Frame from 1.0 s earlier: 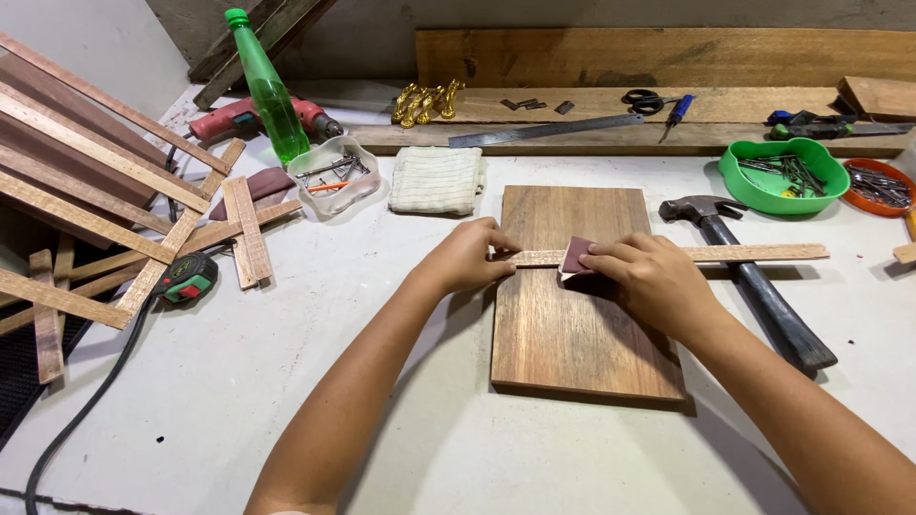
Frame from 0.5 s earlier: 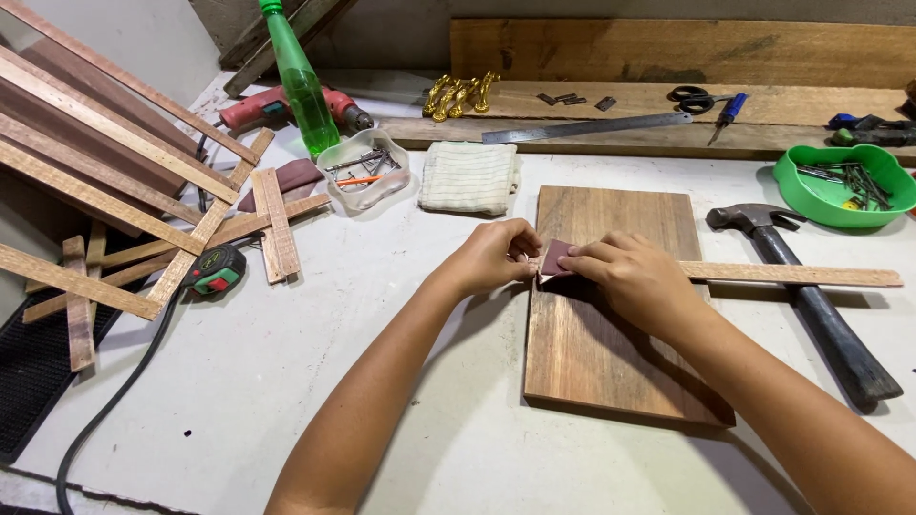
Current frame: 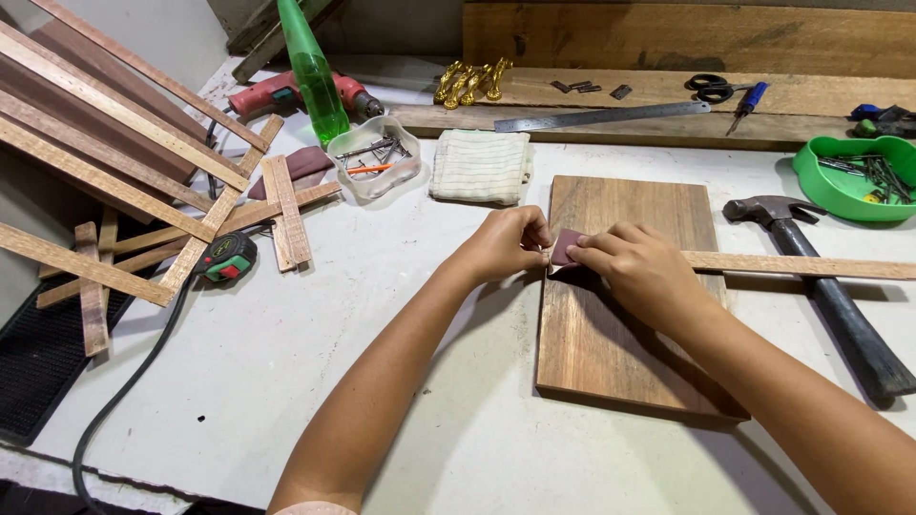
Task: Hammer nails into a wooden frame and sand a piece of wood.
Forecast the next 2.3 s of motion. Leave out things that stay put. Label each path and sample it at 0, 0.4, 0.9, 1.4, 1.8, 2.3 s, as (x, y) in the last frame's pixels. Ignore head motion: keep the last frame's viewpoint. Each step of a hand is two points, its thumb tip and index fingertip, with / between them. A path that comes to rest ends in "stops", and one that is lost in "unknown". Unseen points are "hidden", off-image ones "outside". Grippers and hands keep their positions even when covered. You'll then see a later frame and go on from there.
thin light wooden slat: (736, 263) (730, 263) (694, 255) (698, 258) (690, 261) (690, 257)
folded maroon sandpaper: (567, 250) (657, 258) (625, 249) (702, 252) (635, 253) (644, 248)
left hand: (546, 263)/(541, 243) (541, 258)/(544, 237) (603, 258)/(613, 242) (605, 259)/(610, 244) stops
right hand: (596, 271)/(573, 250) (689, 285)/(661, 262) (660, 273)/(642, 251) (729, 278)/(711, 255) (654, 274)/(645, 251) (661, 270)/(655, 249)

